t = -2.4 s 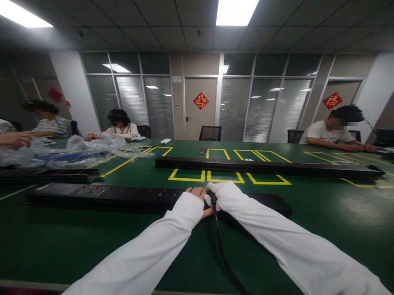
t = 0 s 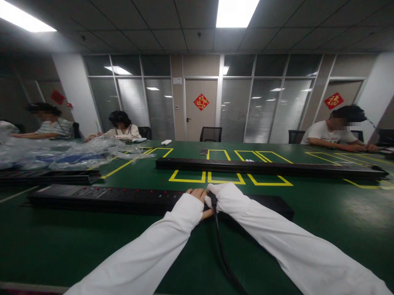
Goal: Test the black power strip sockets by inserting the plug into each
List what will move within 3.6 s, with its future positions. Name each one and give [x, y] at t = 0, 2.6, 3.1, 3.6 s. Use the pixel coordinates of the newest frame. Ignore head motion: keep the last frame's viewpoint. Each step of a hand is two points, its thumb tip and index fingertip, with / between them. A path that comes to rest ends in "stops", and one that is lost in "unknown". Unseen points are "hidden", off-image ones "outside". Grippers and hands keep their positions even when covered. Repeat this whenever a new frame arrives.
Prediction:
right hand: [208, 197]/[209, 194] [204, 195]/[204, 187] unknown

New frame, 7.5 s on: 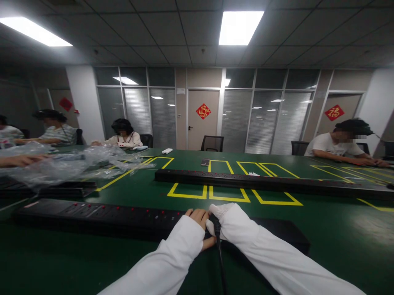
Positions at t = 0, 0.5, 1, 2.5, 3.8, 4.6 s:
black plug with cable: hidden hidden hidden [216, 222] [234, 226] [235, 226]
left hand: [215, 235]/[211, 215] [213, 236]/[211, 214] [214, 236]/[211, 212] [215, 235]/[210, 213] [233, 241]/[227, 213] [233, 240]/[227, 213]

